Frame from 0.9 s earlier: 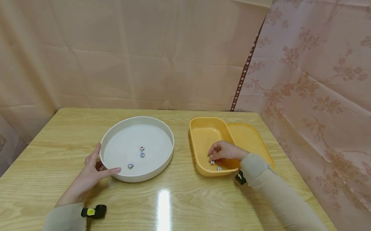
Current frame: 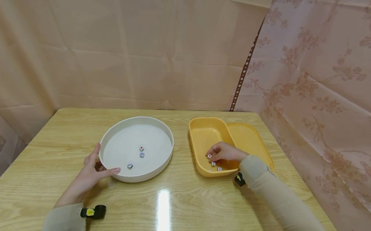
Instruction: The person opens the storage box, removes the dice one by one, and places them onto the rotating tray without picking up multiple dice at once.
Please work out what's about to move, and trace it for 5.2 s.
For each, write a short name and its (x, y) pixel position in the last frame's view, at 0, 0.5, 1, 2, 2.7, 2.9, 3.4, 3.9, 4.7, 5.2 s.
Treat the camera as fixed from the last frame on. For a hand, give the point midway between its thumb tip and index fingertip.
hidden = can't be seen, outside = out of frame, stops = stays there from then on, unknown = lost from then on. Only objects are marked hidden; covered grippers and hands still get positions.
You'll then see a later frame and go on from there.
small white die: (209, 156) (208, 156) (204, 155) (198, 150) (186, 149) (184, 146) (177, 138) (170, 129) (160, 123) (156, 127)
right hand: (209, 159) (208, 159) (203, 157) (198, 151) (185, 151) (183, 148) (176, 140) (169, 131) (160, 125) (157, 129)

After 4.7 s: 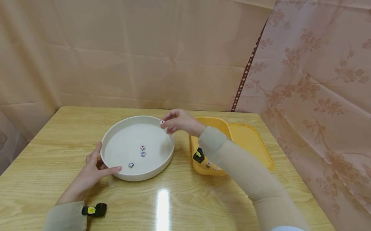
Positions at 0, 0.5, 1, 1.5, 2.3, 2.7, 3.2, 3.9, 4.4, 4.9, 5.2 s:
small white die: (162, 122) (159, 125) (156, 134) (157, 138) (152, 147) stops
right hand: (162, 124) (158, 128) (156, 136) (157, 140) (157, 142) (154, 139) (159, 120) (188, 117) (203, 131) (211, 142) (213, 148)

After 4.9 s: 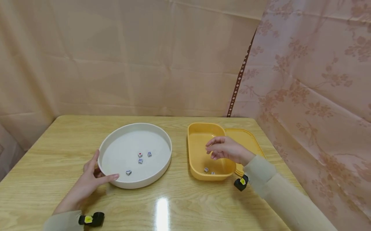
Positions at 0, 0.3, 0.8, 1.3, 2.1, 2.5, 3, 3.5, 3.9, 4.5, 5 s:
small white die: (206, 169) (206, 169) (206, 169) (206, 169) (205, 170) (205, 170) (205, 169) (204, 167) (204, 157) (196, 150) (185, 142)
right hand: (207, 147) (209, 153) (208, 158) (205, 167) (204, 172) (204, 172) (205, 172) (204, 170) (203, 161) (195, 152) (184, 144)

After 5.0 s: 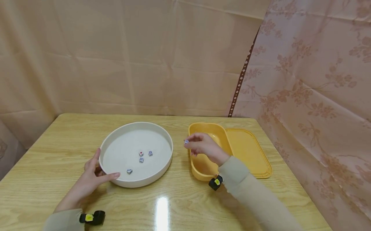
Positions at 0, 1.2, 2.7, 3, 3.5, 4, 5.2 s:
small white die: (186, 142) (160, 152) (156, 158) (156, 158) (157, 160) stops
right hand: (185, 143) (158, 154) (154, 161) (154, 161) (155, 159) (161, 157) (198, 159)

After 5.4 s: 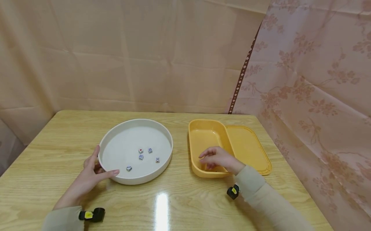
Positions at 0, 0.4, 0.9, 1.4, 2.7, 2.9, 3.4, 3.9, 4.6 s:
right hand: (201, 160) (202, 164) (205, 165) (208, 166) (210, 171) (205, 171) (200, 170) (198, 167) (195, 158)

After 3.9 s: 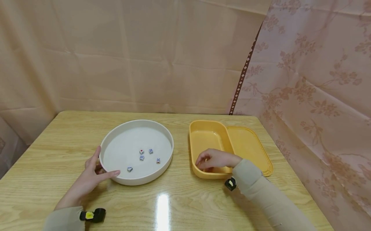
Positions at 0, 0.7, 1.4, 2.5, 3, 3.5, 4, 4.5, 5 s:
small white die: hidden hidden hidden (161, 127) (152, 122) (144, 122) (144, 129) (143, 134) (143, 135)
right hand: (198, 168) (195, 159) (183, 148) (160, 124) (150, 119) (143, 119) (144, 126) (142, 132) (141, 133)

